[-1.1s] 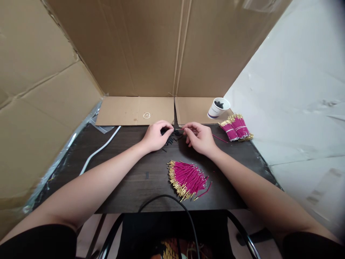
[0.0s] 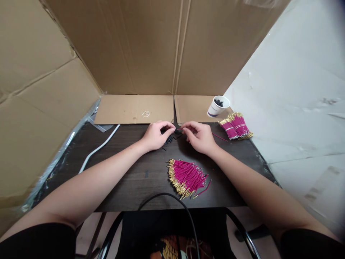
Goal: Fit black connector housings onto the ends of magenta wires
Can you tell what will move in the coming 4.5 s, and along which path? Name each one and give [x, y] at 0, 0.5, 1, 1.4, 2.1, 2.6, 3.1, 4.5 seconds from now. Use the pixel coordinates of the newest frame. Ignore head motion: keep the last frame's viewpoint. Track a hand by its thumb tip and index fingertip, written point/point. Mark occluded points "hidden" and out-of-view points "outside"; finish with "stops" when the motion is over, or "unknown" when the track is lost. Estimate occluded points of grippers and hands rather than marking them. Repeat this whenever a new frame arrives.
magenta wire with gold terminal: [184, 128] [184, 129] [183, 128] [183, 129] [183, 129] [194, 122] [207, 126] [202, 135]
black connector housing: [176, 128] [177, 129] [177, 129] [177, 130] [178, 130] [186, 120] [200, 125] [198, 128]
right hand: [183, 128]/[181, 129] [181, 128]/[181, 129] [180, 128]/[181, 128] [180, 129]/[181, 128] [180, 129]/[181, 128] [192, 123]/[191, 122] [209, 128]/[206, 127] [204, 131]/[200, 128]

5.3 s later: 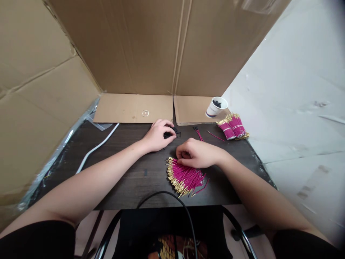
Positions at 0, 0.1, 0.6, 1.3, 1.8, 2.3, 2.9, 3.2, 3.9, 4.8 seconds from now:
magenta wire with gold terminal: [180, 160] [179, 160] [182, 139] [181, 129] stops
left hand: [174, 137]/[175, 137] [175, 137]/[176, 137] [173, 135]/[174, 137] [172, 128]/[172, 131] [172, 126]/[172, 128] [172, 127]/[172, 128] [173, 130]/[174, 128] [173, 130]/[174, 128] [175, 131]/[176, 126] [175, 130]/[175, 129]
right hand: [179, 163]/[183, 163] [180, 162]/[183, 163] [179, 139]/[182, 141] [183, 130]/[183, 132] stops

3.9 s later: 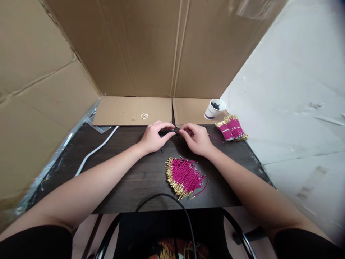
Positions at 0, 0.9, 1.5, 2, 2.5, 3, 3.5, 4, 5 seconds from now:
magenta wire with gold terminal: [181, 129] [181, 130] [205, 121] [205, 127] [202, 134] [202, 136] [200, 137] [197, 134] [197, 134]
black connector housing: [177, 129] [177, 130] [197, 121] [199, 126] [198, 129] stops
left hand: [174, 133]/[174, 128] [173, 132]/[174, 131] [168, 131]/[168, 126] [168, 132]/[168, 127] [168, 132]/[168, 128] [168, 132]/[168, 129] [173, 136]/[177, 133] [172, 137]/[172, 138] [171, 137]/[170, 138]
right hand: [180, 131]/[180, 133] [180, 130]/[180, 133] [204, 121]/[204, 124] [205, 125]/[207, 128] [205, 133]/[207, 137] [204, 136]/[206, 139] [202, 133]/[203, 138] [180, 161]/[184, 159] [185, 158]/[185, 159]

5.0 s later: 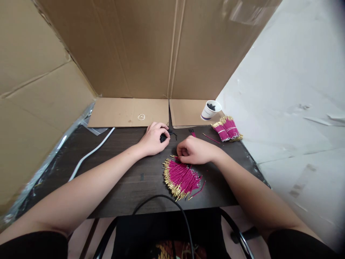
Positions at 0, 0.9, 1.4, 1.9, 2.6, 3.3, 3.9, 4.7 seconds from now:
magenta wire with gold terminal: [180, 158] [177, 141] [176, 136] stops
left hand: [168, 138]/[168, 140] [168, 139]/[170, 139] [168, 138]/[169, 140] [168, 132]/[169, 133] [169, 132]/[170, 132] [170, 134]/[172, 132] stops
right hand: [182, 159]/[182, 160] [175, 143]/[174, 141] [175, 138]/[175, 138] [179, 136]/[178, 137] [179, 135]/[179, 136] [177, 135]/[176, 136] stops

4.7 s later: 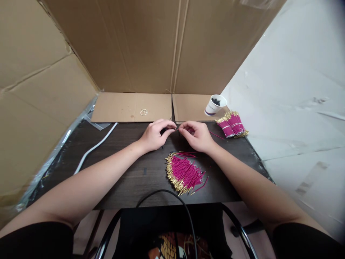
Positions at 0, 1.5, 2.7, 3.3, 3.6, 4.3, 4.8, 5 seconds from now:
magenta wire with gold terminal: [180, 129] [180, 130] [181, 128] [204, 124] [203, 128] [202, 132] stops
black connector housing: [177, 129] [177, 129] [177, 127] [198, 123] [199, 124] [199, 126] stops
left hand: [173, 130]/[176, 129] [175, 131]/[176, 130] [175, 132]/[175, 128] [171, 132]/[172, 128] [171, 132]/[172, 129] [171, 132]/[172, 129] [171, 132]/[172, 133] [173, 135]/[172, 136]
right hand: [179, 129]/[178, 131] [179, 130]/[179, 131] [179, 129]/[179, 131] [202, 123]/[205, 125] [205, 124]/[205, 127] [204, 131]/[206, 134] [204, 135]/[204, 138] [204, 134]/[203, 138]

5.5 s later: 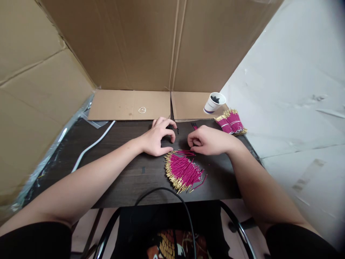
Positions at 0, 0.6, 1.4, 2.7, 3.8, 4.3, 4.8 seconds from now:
magenta wire with gold terminal: [185, 150] [186, 149] [180, 129] stops
left hand: [171, 150]/[171, 144] [174, 142]/[171, 141] [169, 125]/[169, 127] [171, 128]/[171, 129] [172, 129]/[173, 128] stops
right hand: [195, 148]/[194, 150] [191, 147]/[191, 150] [184, 130]/[180, 128] [182, 129]/[179, 130] [181, 128]/[179, 127] stops

